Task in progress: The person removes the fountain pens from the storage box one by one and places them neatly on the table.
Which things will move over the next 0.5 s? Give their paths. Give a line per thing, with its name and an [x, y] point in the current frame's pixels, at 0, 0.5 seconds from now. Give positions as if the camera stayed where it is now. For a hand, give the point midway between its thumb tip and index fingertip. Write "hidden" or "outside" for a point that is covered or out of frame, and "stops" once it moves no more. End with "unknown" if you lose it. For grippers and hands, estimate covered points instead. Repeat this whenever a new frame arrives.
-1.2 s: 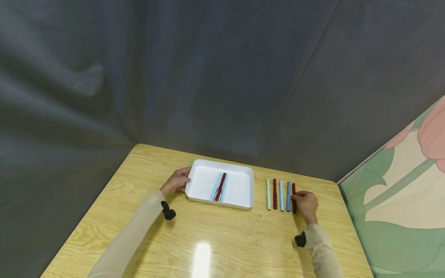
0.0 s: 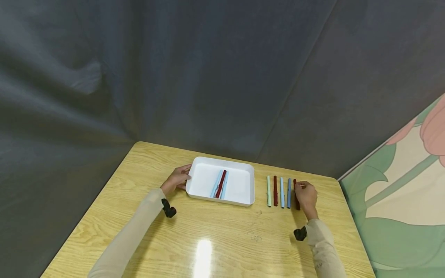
right hand: [302, 185] [289, 178]

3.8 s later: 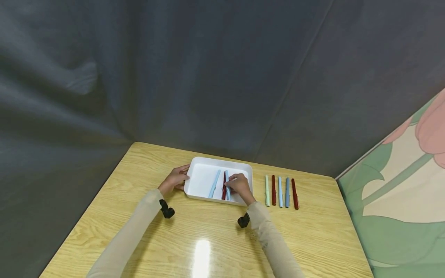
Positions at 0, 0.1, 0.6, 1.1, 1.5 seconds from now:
light blue fountain pen: [228, 186] [228, 186] [232, 184] [237, 179] [249, 176]
right hand: [231, 183] [232, 183] [236, 180] [243, 174] [255, 170]

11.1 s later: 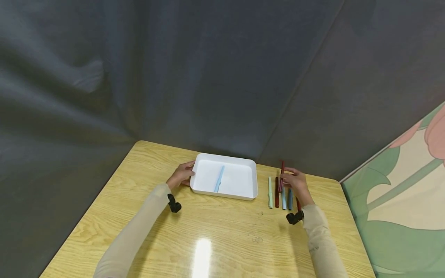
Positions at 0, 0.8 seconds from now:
dark red fountain pen: [282, 177] [299, 183]
right hand: [287, 171] [304, 178]

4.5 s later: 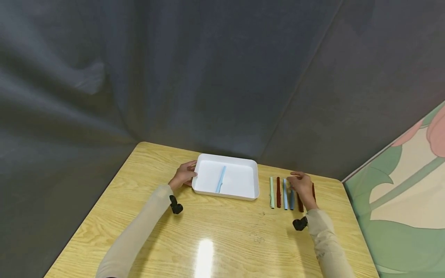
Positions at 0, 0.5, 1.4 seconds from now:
right hand: [294, 176] [280, 170] [251, 169]

